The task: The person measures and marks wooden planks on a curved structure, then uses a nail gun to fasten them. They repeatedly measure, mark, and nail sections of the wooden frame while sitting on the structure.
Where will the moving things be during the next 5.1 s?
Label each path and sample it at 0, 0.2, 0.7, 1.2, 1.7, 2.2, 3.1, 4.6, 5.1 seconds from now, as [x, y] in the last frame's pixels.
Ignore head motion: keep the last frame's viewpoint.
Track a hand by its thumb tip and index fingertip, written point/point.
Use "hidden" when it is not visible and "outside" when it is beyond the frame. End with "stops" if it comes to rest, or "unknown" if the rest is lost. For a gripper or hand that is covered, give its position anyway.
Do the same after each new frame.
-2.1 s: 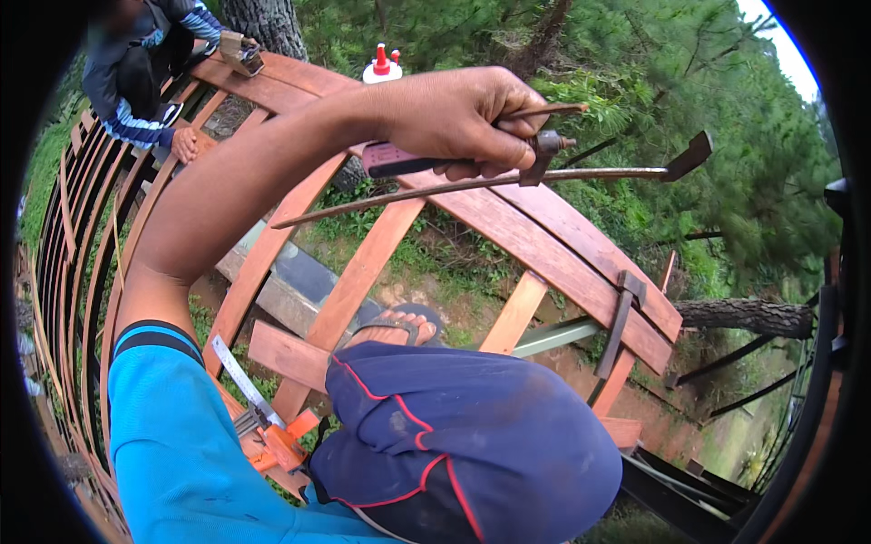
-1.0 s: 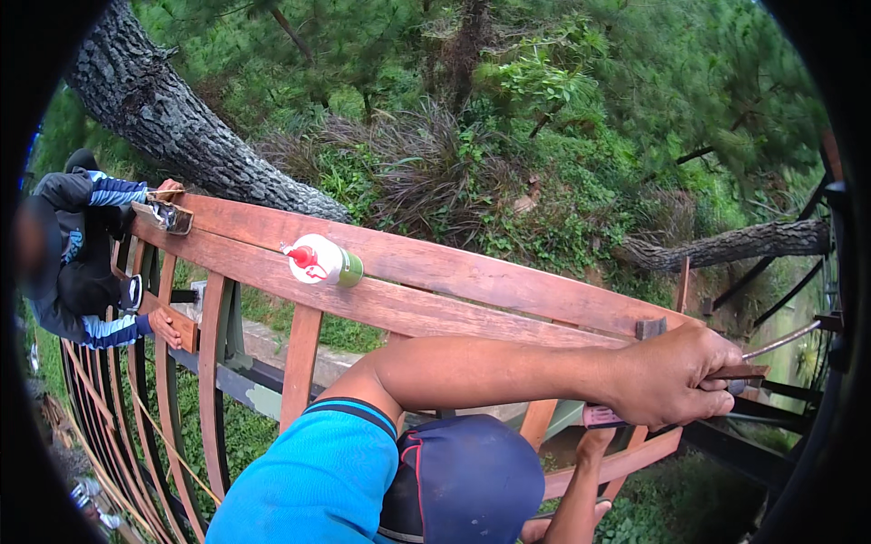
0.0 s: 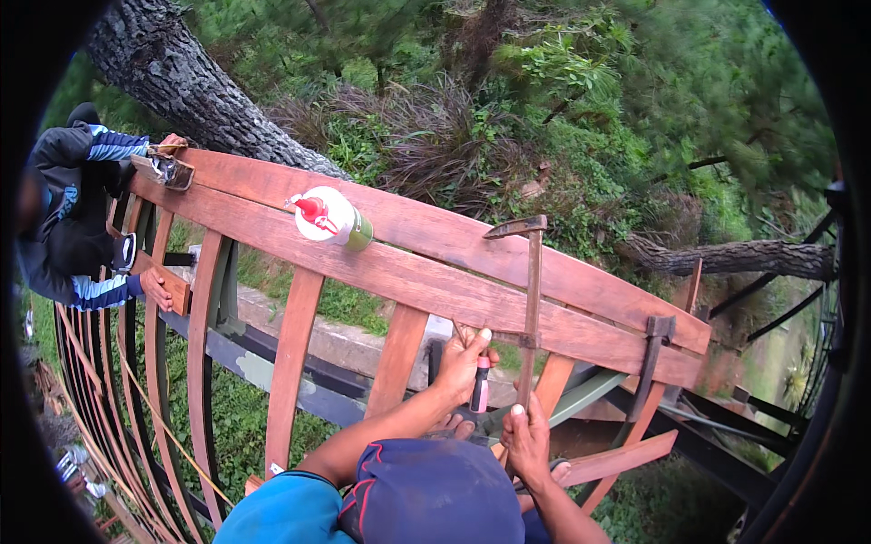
metal bar clamp with pink and black handle: [529, 337] [542, 341] [543, 352] [545, 356] [523, 333] [518, 327] [513, 334] stops
small thin wooden spacer strip: [459, 333] [466, 326] [470, 344] [471, 349] [445, 334] [442, 325] [439, 340] stops
left hand: [489, 331]/[474, 348] [493, 328]/[472, 342] [497, 348]/[475, 357] [498, 355]/[473, 360] [473, 332]/[456, 348] [472, 328]/[456, 341] [465, 339]/[445, 349] [467, 340]/[449, 350] [465, 334]/[455, 345]
right hand: [514, 407]/[514, 385] [522, 397]/[516, 383] [533, 384]/[519, 381] [547, 375]/[528, 364] [509, 356]/[516, 339] [527, 337]/[515, 335] [508, 342]/[508, 335] [512, 345]/[504, 343] [505, 344]/[503, 342]

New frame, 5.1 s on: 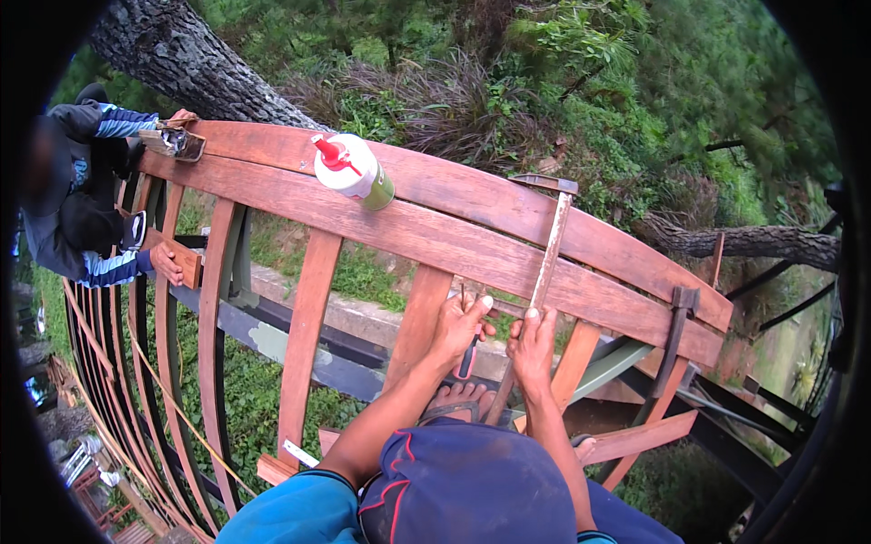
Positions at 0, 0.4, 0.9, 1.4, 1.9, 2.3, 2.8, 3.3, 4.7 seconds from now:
small thin wooden spacer strip: [463, 299] [464, 295] [461, 299] [465, 305] [461, 322] [455, 309] [462, 258] [438, 231] [441, 232]
left hand: [489, 299]/[479, 311] [490, 297]/[479, 313] [489, 299]/[475, 315] [492, 308]/[472, 319] [488, 330]/[469, 332] [481, 315]/[466, 304] [466, 267]/[451, 263] [438, 252]/[405, 241] [481, 351]/[467, 350]
right hand: [531, 309]/[529, 308] [533, 307]/[529, 306] [531, 307]/[525, 307] [539, 305]/[529, 305] [542, 305]/[527, 315] [533, 305]/[519, 316] [534, 303]/[521, 315] [532, 301]/[519, 311] [527, 314]/[524, 326]

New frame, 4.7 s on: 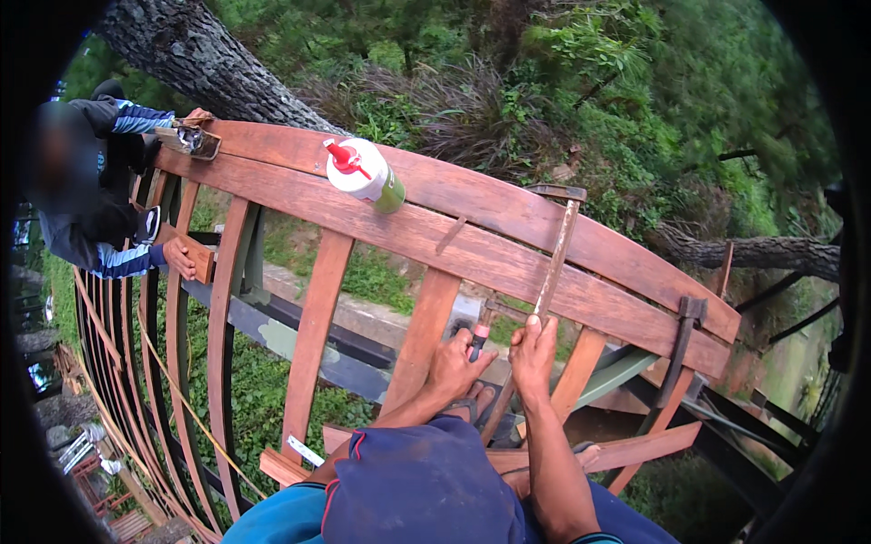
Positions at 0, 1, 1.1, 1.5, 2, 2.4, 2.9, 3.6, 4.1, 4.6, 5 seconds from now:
left hand: [487, 350]/[473, 349] [504, 336]/[497, 347] stops

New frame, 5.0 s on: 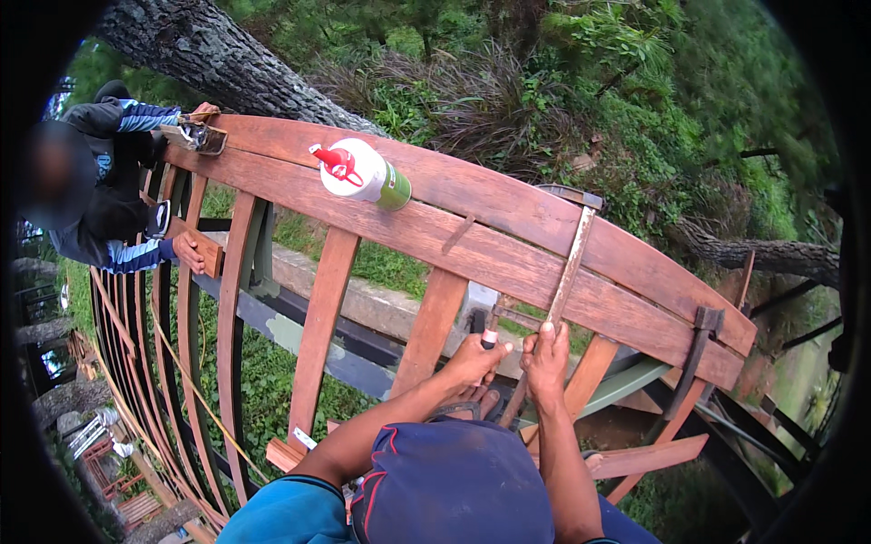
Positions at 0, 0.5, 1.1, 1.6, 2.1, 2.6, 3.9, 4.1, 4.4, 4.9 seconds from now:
small thin wooden spacer strip: [459, 234] [459, 234] [462, 228] [474, 219] [472, 220] hidden hidden hidden hidden [465, 216]
left hand: [508, 342]/[500, 357] [509, 345]/[496, 351] [447, 237]/[452, 229] [455, 219]/[465, 216] [454, 223]/[463, 219] [464, 223]/[468, 221] [459, 222]/[467, 217] [459, 222]/[467, 217] [456, 223]/[465, 218] [393, 325]/[391, 309]
right hand: [549, 321]/[541, 332] [549, 321]/[541, 332] [543, 322]/[537, 332] [538, 320]/[531, 328] [538, 320]/[532, 328] [540, 318]/[534, 326] [541, 318]/[534, 326] [541, 318]/[535, 326] [542, 317]/[535, 325] [580, 318]/[591, 320]

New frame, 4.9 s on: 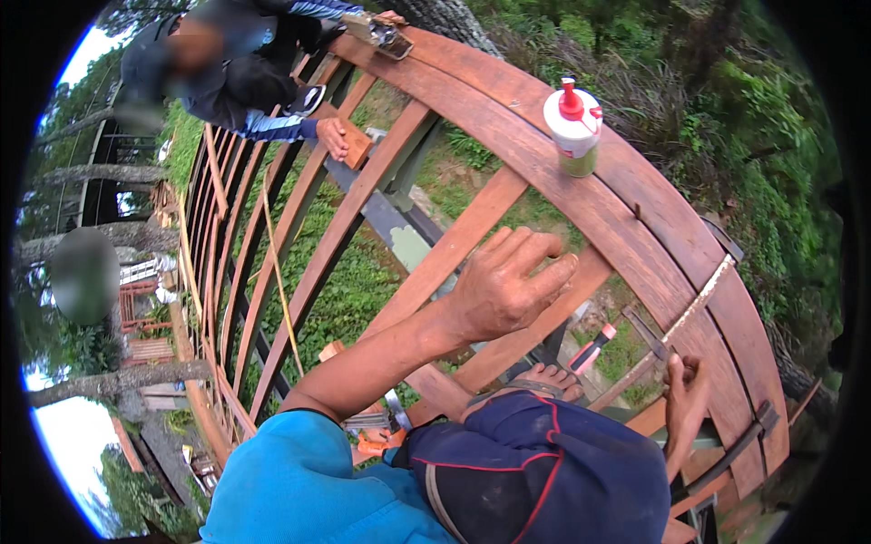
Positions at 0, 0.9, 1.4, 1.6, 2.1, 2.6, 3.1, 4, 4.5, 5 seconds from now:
metal bar clamp with pink and black handle: [667, 340] [664, 235] stops
orange pneumatic nail gun with yellow hose: [377, 438] [385, 425] [358, 431] [362, 413] [587, 279] [626, 325] [620, 294] [632, 302] [632, 296] [649, 318]
left hand: [546, 279]/[554, 262] [380, 452]/[373, 437] [364, 454]/[358, 434] [344, 442]/[338, 419] [543, 343]/[548, 312] [544, 338]/[569, 316] [506, 194]/[489, 205] stops
right hand: [681, 356]/[685, 363] [731, 390]/[748, 365] [682, 391]/[694, 369] [680, 403]/[692, 382] [539, 351]/[576, 318] [612, 316]/[612, 321] [601, 289]/[608, 285] [612, 300]/[621, 289] [615, 302]/[620, 295] [626, 319]/[638, 304]

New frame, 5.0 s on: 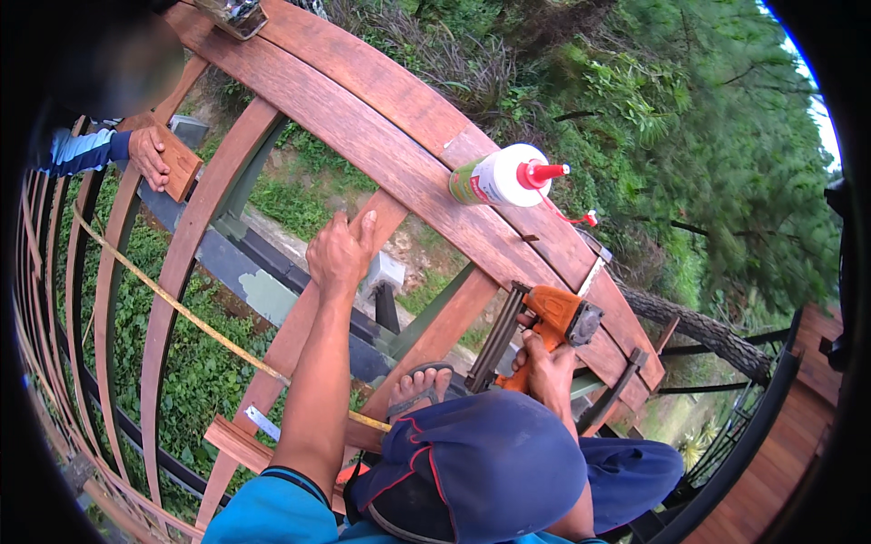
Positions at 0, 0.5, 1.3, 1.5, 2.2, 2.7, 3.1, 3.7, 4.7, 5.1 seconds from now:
orange pneumatic nail gun with yellow hose: [544, 326] [538, 328] [536, 327] [537, 321] [555, 300] [561, 296] [559, 295] [559, 297] [543, 288] [538, 284]
right hand: [528, 333]/[531, 315] [521, 334]/[521, 326] [519, 334]/[520, 322] [519, 331]/[517, 320] [541, 308]/[539, 293] [546, 300]/[545, 288] [543, 300]/[541, 293] [542, 297]/[540, 287] [525, 287]/[522, 282] [521, 288]/[524, 282]

